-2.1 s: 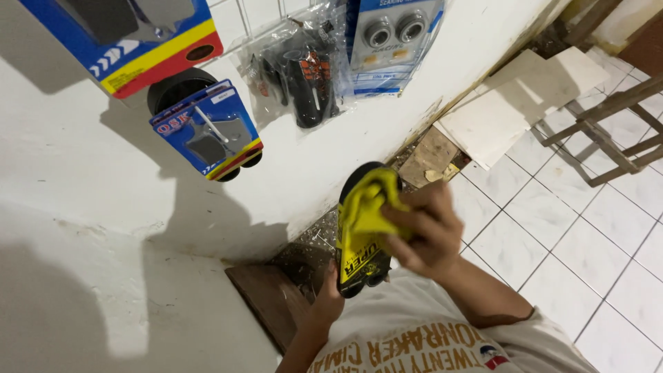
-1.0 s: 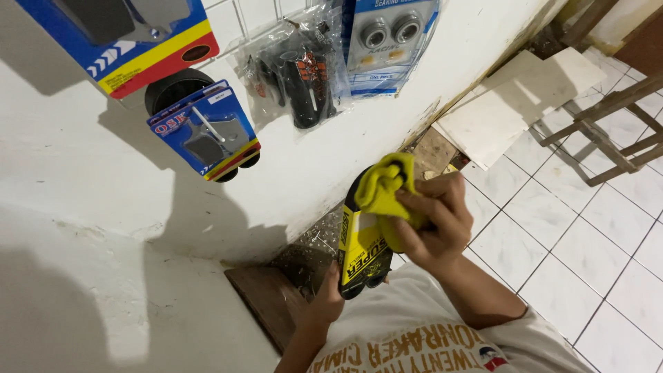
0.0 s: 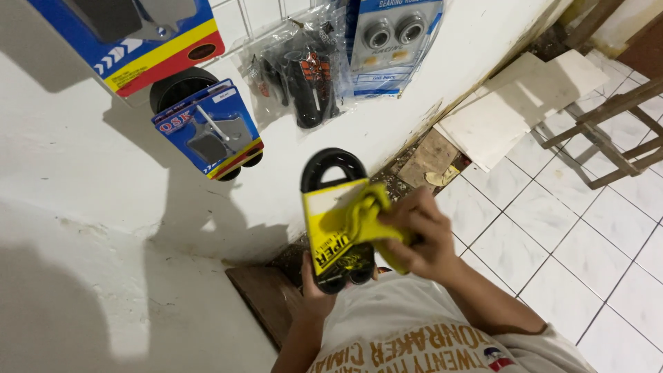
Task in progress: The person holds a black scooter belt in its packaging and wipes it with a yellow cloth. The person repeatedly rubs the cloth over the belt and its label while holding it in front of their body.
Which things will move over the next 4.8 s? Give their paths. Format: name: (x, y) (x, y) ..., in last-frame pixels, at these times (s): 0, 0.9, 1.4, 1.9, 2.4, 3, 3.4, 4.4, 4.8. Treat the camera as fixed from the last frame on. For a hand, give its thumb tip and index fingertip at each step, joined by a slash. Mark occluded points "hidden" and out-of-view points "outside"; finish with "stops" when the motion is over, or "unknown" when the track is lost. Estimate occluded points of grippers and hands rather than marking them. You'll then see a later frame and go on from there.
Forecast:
black scooter belt in yellow packaging: (338, 220) (332, 211) (348, 217) (368, 228) (367, 228) (368, 225) (355, 216) (369, 230) (360, 214)
yellow cloth: (371, 220) (352, 265) (344, 286) (374, 211) (369, 209) (360, 231) (335, 290) (385, 187) (339, 254)
left hand: (304, 254)/(337, 246) (304, 246)/(332, 237) (310, 246)/(349, 236) (330, 255)/(366, 255) (332, 253)/(370, 258) (325, 254)/(370, 251) (354, 271)/(355, 235) (332, 249)/(374, 256) (336, 245)/(358, 237)
right hand: (390, 236)/(391, 213) (372, 283)/(357, 269) (365, 300)/(351, 283) (380, 240)/(385, 213) (372, 250)/(374, 229) (368, 263)/(363, 244) (354, 300)/(345, 280) (389, 211)/(390, 182) (351, 282)/(341, 257)

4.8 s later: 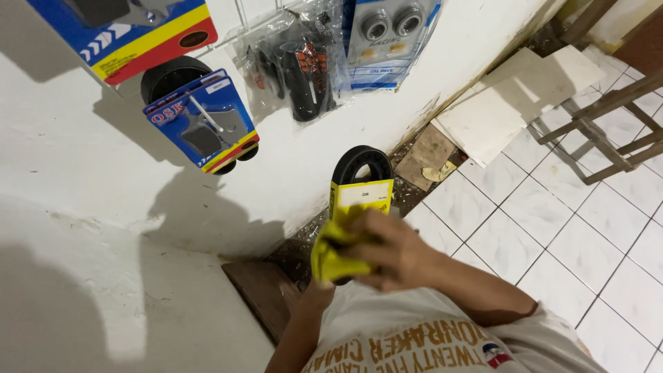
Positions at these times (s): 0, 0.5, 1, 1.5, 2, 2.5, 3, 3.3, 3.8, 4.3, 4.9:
black scooter belt in yellow packaging: (358, 210) (364, 226) (352, 224) (338, 225) (332, 211) (336, 211) (325, 206) (336, 212) (333, 210) (318, 209) (321, 204)
yellow cloth: (338, 251) (394, 182) (384, 176) (377, 174) (381, 165) (360, 159) (337, 218) (352, 193) (347, 197) (323, 256) (324, 247)
left hand: (334, 242)/(357, 234) (328, 253)/(361, 257) (311, 255)/(343, 248) (296, 244)/(360, 234) (287, 238)/(349, 225) (295, 249)/(348, 225) (289, 248)/(319, 232) (303, 249)/(333, 234) (304, 249)/(331, 234) (288, 250)/(315, 233) (293, 246)/(323, 228)
right hand: (350, 278)/(339, 254) (397, 201)/(407, 175) (387, 180)/(395, 162) (379, 164)/(385, 151) (388, 158)/(389, 133) (369, 176)/(374, 121) (348, 249)/(337, 209) (362, 212)/(354, 169) (357, 216)/(349, 173) (343, 279)/(326, 251) (343, 268)/(317, 241)

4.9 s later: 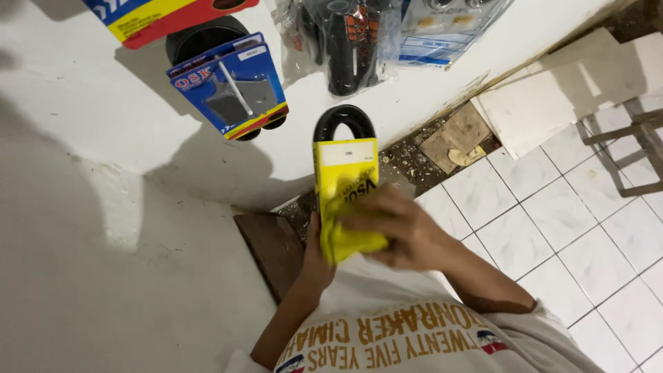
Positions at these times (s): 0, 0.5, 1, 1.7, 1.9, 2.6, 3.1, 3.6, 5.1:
black scooter belt in yellow packaging: (347, 179) (352, 176) (349, 177) (362, 184) (364, 184) (382, 197) (380, 203) stops
yellow cloth: (349, 230) (357, 229) (371, 217) (357, 240) (354, 245) (399, 176) (411, 176) (400, 182) (432, 160)
left hand: (313, 216)/(344, 203) (315, 211)/(347, 197) (317, 210)/(350, 196) (321, 225)/(351, 210) (323, 217)/(361, 210) (345, 225)/(374, 222) (344, 232)/(372, 235) (341, 230)/(369, 229) (333, 228)/(360, 227)
right hand: (364, 252)/(344, 224) (370, 243)/(352, 217) (378, 239)/(368, 201) (363, 263)/(358, 230) (362, 262)/(348, 246) (404, 193)/(416, 150) (409, 208)/(421, 156) (402, 215)/(415, 166) (437, 186)/(452, 136)

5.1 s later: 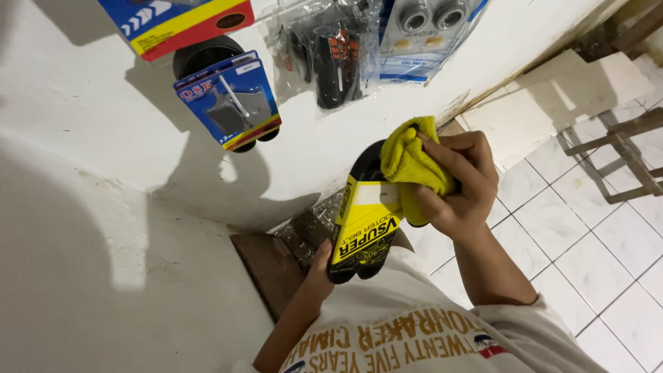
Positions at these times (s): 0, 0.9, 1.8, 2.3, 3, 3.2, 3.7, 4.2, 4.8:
black scooter belt in yellow packaging: (369, 214) (354, 200) (361, 206) (363, 206) (367, 209) (353, 199) (354, 196) (344, 185) (348, 190)
yellow cloth: (412, 164) (371, 214) (403, 170) (379, 187) (365, 193) (328, 281) (335, 277) (339, 269) (367, 211)
left hand: (328, 241)/(355, 240) (315, 231)/(350, 229) (325, 235)/(354, 232) (321, 235)/(350, 235) (329, 236)/(356, 236) (323, 228)/(350, 216) (318, 223)/(354, 214) (308, 220)/(348, 209) (312, 227)/(339, 216)
right hand: (419, 188)/(428, 141) (377, 243)/(376, 206) (403, 194)/(411, 154) (377, 226)/(379, 184) (369, 217)/(369, 179) (351, 294)/(325, 277) (353, 290)/(329, 272) (353, 285)/(331, 261) (375, 230)/(368, 198)

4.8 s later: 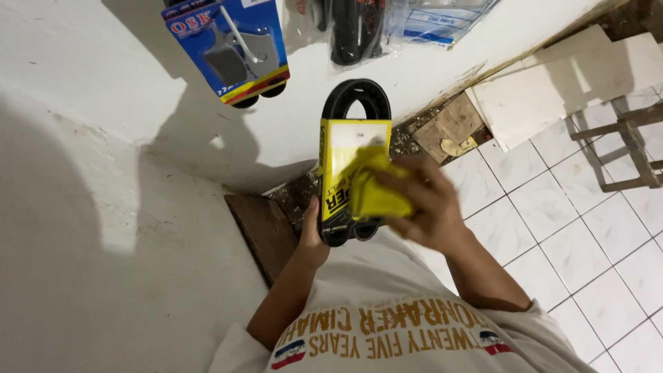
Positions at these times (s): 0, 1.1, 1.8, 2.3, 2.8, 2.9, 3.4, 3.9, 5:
black scooter belt in yellow packaging: (354, 162) (336, 162) (356, 164) (359, 166) (369, 173) (371, 180) (364, 183) (371, 189) (371, 190)
yellow cloth: (378, 188) (369, 221) (362, 216) (361, 211) (374, 195) (404, 162) (403, 147) (417, 141) (419, 156)
left hand: (313, 197)/(342, 189) (298, 198)/(328, 182) (316, 199)/(348, 190) (315, 198)/(348, 191) (326, 204)/(355, 198) (331, 212)/(360, 208) (326, 215)/(352, 227) (330, 216)/(362, 211) (332, 220)/(362, 215)
right hand: (384, 208)/(381, 174) (369, 239)/(364, 214) (362, 233)/(356, 206) (360, 235)/(356, 199) (371, 217)/(370, 182) (402, 184)/(414, 138) (393, 185)/(403, 135) (411, 171)/(428, 115) (417, 185)/(442, 125)

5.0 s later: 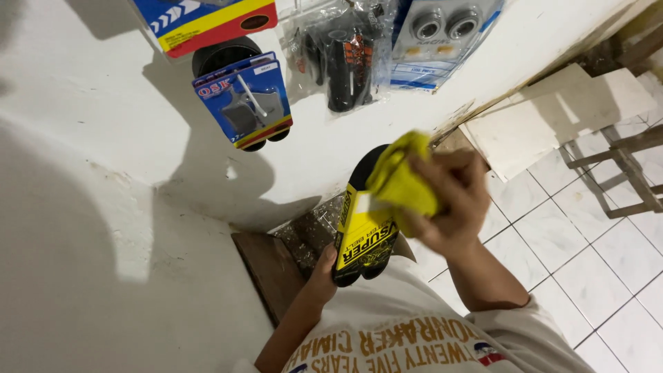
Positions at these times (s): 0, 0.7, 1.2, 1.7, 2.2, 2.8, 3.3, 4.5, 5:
black scooter belt in yellow packaging: (370, 218) (366, 212) (364, 211) (359, 211) (357, 214) (352, 211) (349, 204) (355, 201) (345, 201)
yellow cloth: (402, 179) (354, 226) (365, 219) (372, 206) (405, 185) (402, 182) (393, 185) (352, 245) (338, 280)
left hand: (334, 248)/(363, 242) (331, 243)/(353, 236) (327, 242)/(355, 238) (322, 242)/(350, 236) (318, 242)/(346, 232) (313, 238)/(342, 229) (307, 232)/(348, 221) (315, 233)/(346, 227) (305, 227)/(346, 216)
right hand: (403, 205)/(419, 152) (359, 241)/(356, 202) (373, 236)/(375, 192) (374, 227)/(377, 184) (410, 211)/(416, 168) (406, 202)/(414, 164) (388, 223)/(392, 178) (358, 267)/(344, 233) (346, 285)/(334, 268)

